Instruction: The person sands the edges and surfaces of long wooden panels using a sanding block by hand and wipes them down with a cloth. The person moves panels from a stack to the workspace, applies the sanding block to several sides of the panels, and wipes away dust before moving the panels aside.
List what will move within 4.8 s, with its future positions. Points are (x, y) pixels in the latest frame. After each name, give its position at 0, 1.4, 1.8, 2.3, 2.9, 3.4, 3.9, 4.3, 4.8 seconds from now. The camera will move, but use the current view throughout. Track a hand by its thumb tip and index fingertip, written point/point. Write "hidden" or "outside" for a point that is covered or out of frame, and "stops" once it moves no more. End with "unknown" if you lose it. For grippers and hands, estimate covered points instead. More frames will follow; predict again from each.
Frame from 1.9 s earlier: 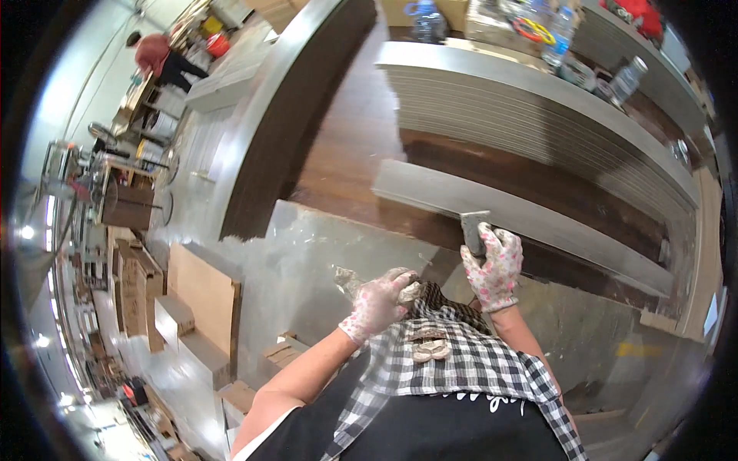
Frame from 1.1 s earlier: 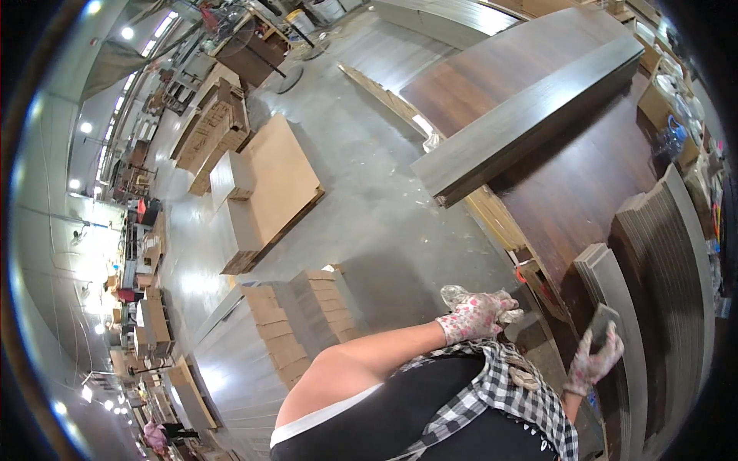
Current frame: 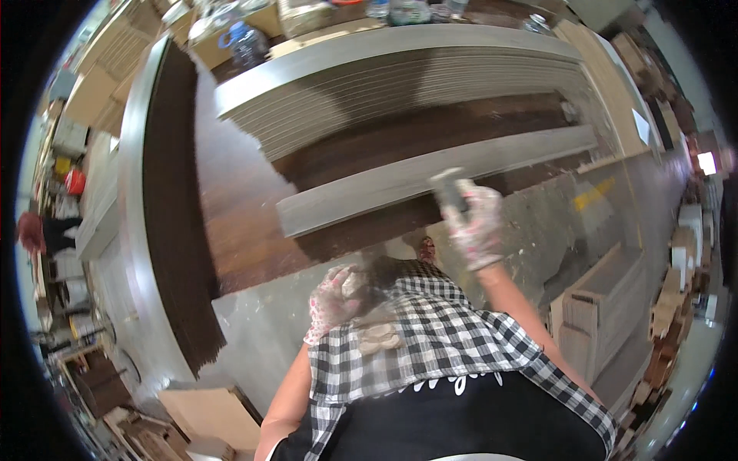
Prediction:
grey sanding block: (450, 190) (561, 181) (394, 224) (452, 148) (471, 142) (476, 135) (379, 167) (483, 155) (556, 133)
crumpled dusty cloth: (360, 285) (399, 268) (347, 299) (356, 276) (216, 273) (414, 182) (370, 210) (461, 173) (535, 148)
left hand: (357, 297)/(355, 266) (410, 286)/(397, 247) (354, 317)/(349, 281) (358, 278)/(346, 257) (202, 256)/(197, 246) (423, 202)/(396, 161) (340, 189)/(310, 159) (376, 187)/(371, 170) (376, 192)/(373, 179)
right hand: (445, 209)/(458, 183) (551, 192)/(568, 183) (388, 252)/(398, 225) (449, 167)/(463, 143) (474, 152)/(483, 134) (479, 147)/(490, 125) (387, 189)/(406, 148) (493, 157)/(513, 136) (545, 139)/(567, 124)

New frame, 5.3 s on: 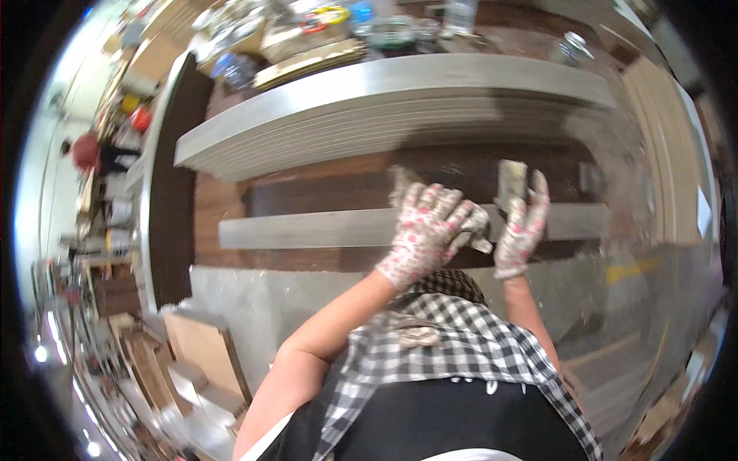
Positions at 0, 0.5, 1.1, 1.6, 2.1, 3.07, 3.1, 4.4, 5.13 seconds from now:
grey sanding block: (512, 184) (535, 183) (235, 209) (281, 178) (371, 221) (246, 214) (247, 210) (312, 208) (303, 194)
crumpled dusty cloth: (467, 222) (233, 228) (281, 285) (293, 263) (297, 312) (166, 259) (166, 257) (172, 248) (314, 235)
long grey wooden panel: (415, 226) (415, 226) (415, 226) (412, 214) (392, 226) (148, 145) (148, 144) (151, 152) (131, 238)
left hand: (459, 237)/(463, 204) (230, 223)/(229, 213) (279, 277)/(286, 266) (338, 245)/(335, 211) (320, 264)/(313, 220) (152, 226)/(144, 234) (154, 225)/(146, 234) (161, 216)/(149, 221) (313, 238)/(300, 228)
right hand: (514, 198)/(535, 177) (537, 196)/(555, 174) (235, 213)/(235, 193) (294, 188)/(288, 160) (393, 256)/(398, 208) (262, 233)/(254, 201) (262, 230)/(256, 198) (325, 220)/(325, 189) (311, 200)/(305, 173)

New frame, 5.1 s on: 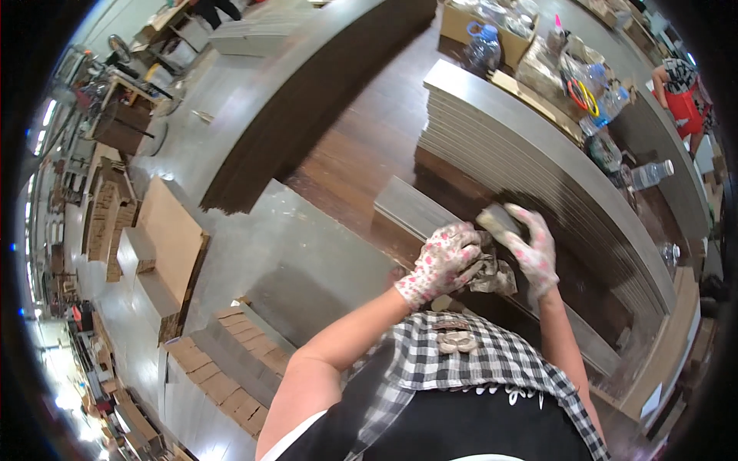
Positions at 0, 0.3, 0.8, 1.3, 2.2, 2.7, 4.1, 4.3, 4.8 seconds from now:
grey sanding block: (497, 222) (411, 182) (439, 198) (448, 202) (528, 266) (588, 317) (550, 287) (514, 252) (433, 226)
crumpled dusty cloth: (489, 267) (459, 304) (436, 293) (440, 297) (438, 308) (490, 327) (467, 319) (446, 316) (438, 299)
left hand: (481, 267)/(482, 252) (459, 301)/(468, 285) (438, 288)/(431, 281) (438, 294)/(429, 285) (447, 304)/(437, 296) (499, 327)/(500, 312) (470, 321)/(482, 309) (451, 321)/(460, 303) (413, 303)/(419, 289)
right hand: (504, 236)/(510, 207) (428, 198)/(428, 172) (443, 208)/(447, 183) (444, 211)/(455, 190) (519, 274)/(534, 260) (577, 320)/(589, 310) (541, 299)/(558, 289) (505, 268)/(523, 252) (444, 256)/(445, 230)

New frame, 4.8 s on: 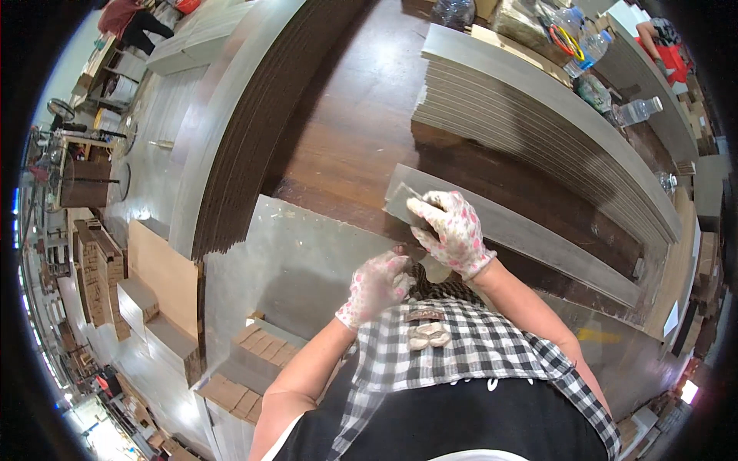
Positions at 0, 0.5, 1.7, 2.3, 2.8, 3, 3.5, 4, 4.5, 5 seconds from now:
grey sanding block: (406, 204) (420, 220) (521, 250) (592, 290) (619, 310) (614, 307) (616, 259) (615, 268) (611, 266) (583, 251)
crumpled dusty cloth: (429, 270) (412, 273) (470, 286) (478, 273) (467, 266) (463, 260) (570, 271) (360, 197) (563, 275) (565, 286)
long grey wooden panel: (519, 235) (519, 235) (519, 235) (503, 233) (484, 227) (476, 222) (470, 235) (470, 235) (470, 235) (477, 238)
left hand: (406, 279)/(408, 264) (404, 280)/(405, 266) (467, 276)/(483, 270) (494, 254)/(517, 213) (475, 249)/(504, 213) (469, 244)/(497, 208) (570, 249)/(580, 238) (353, 171)/(353, 164) (560, 274)/(564, 242) (503, 232)/(501, 222)
right hand: (423, 230)/(417, 205) (433, 243)/(426, 225) (522, 271)/(537, 268) (586, 296)/(594, 297) (617, 307)/(617, 315) (612, 304)/(607, 315) (609, 272)/(617, 270) (610, 276)/(619, 275) (605, 271)/(617, 260) (573, 267)/(594, 255)

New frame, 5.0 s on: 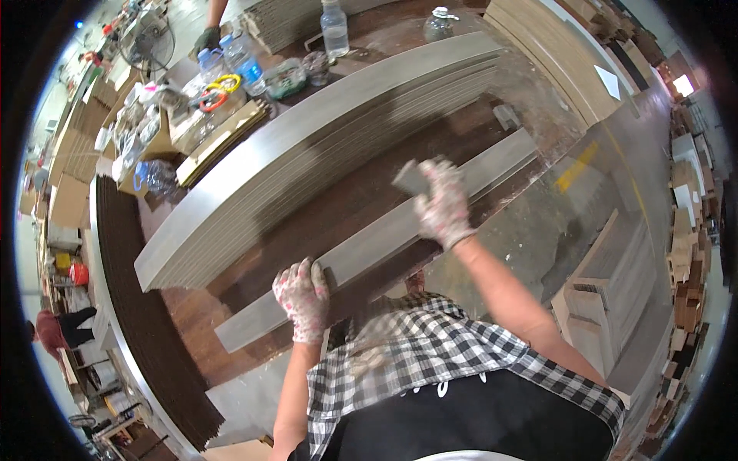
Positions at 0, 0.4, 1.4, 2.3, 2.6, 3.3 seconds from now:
grey sanding block: (412, 179) (457, 161) (549, 129) (418, 170) (547, 109) (322, 268)
crumpled dusty cloth: (432, 221) (476, 177) (527, 168) (435, 215) (532, 154) (336, 336)
long grey wooden panel: (378, 240) (376, 248) (389, 231) (389, 235) (394, 233) (334, 278)
left hand: (315, 266)/(309, 259) (295, 282)/(290, 278) (351, 280)/(333, 239) (370, 276)/(355, 234) (373, 275)/(354, 234) (344, 333)/(331, 332)
right hand: (422, 198)/(426, 166) (468, 175)/(470, 145) (549, 144)/(558, 125) (437, 168)/(436, 149) (545, 119)/(552, 106) (343, 273)/(313, 247)

